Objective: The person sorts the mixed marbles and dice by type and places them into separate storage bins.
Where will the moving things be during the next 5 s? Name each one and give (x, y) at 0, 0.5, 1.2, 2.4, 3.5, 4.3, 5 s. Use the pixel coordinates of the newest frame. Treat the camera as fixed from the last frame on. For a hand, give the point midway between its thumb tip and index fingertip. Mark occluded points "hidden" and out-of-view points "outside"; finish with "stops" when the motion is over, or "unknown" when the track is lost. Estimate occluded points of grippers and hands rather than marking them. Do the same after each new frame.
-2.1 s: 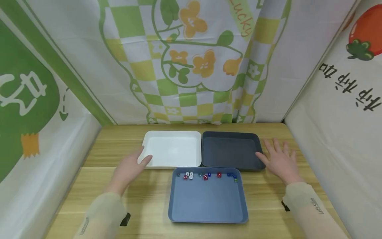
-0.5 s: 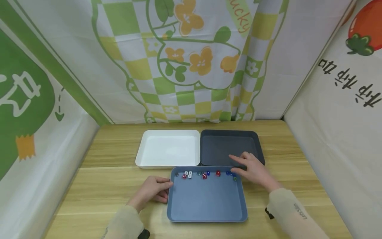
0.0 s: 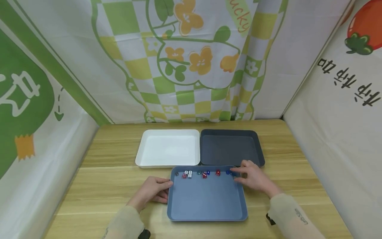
green glass marble: (236, 178) (236, 178) hidden (236, 165) (235, 143) (232, 145) (231, 147)
right hand: (227, 174) (229, 178) (229, 179) (229, 165) (228, 143) (225, 144) (223, 146)

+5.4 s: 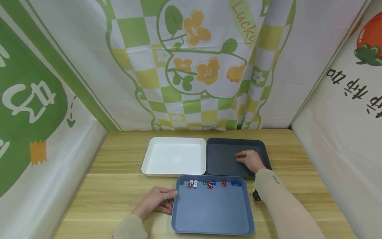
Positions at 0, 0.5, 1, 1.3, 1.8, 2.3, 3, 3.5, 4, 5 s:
green glass marble: (237, 157) (237, 157) (236, 157) (236, 157) (237, 157) (245, 154) (258, 149) stops
right hand: (229, 157) (229, 157) (229, 157) (230, 156) (231, 156) (239, 152) (246, 153) (242, 163) (238, 174) (232, 182)

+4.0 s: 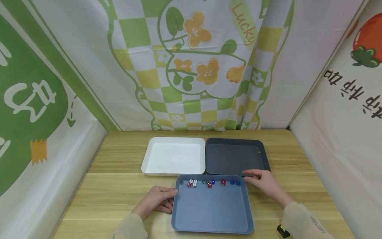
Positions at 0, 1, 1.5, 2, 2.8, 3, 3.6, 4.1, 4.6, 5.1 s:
right hand: (237, 173) (231, 181) (230, 184) (229, 184) (229, 183) (228, 183) (231, 184) (233, 185) (231, 184) (231, 176)

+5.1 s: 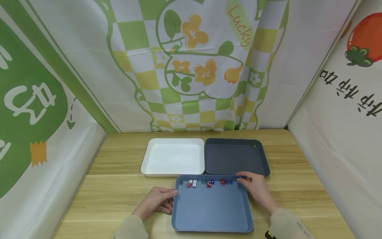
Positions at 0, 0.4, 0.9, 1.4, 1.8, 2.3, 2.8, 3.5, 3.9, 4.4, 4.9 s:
blue glass marble: (238, 177) (241, 166) (241, 158) (240, 153) (240, 153) (240, 155) (239, 157) (238, 158) (238, 158) (239, 158) hidden
right hand: (230, 176) (234, 165) (233, 156) (232, 152) (232, 152) (232, 153) (231, 156) stops

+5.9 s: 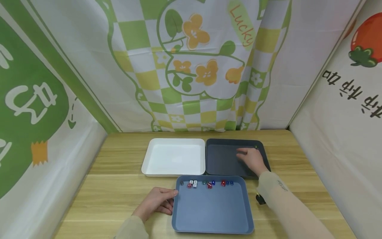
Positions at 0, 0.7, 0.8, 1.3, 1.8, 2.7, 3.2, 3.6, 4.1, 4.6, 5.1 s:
right hand: (231, 151) (230, 156) (230, 158) (229, 166) (227, 170) (226, 178) (228, 180) stops

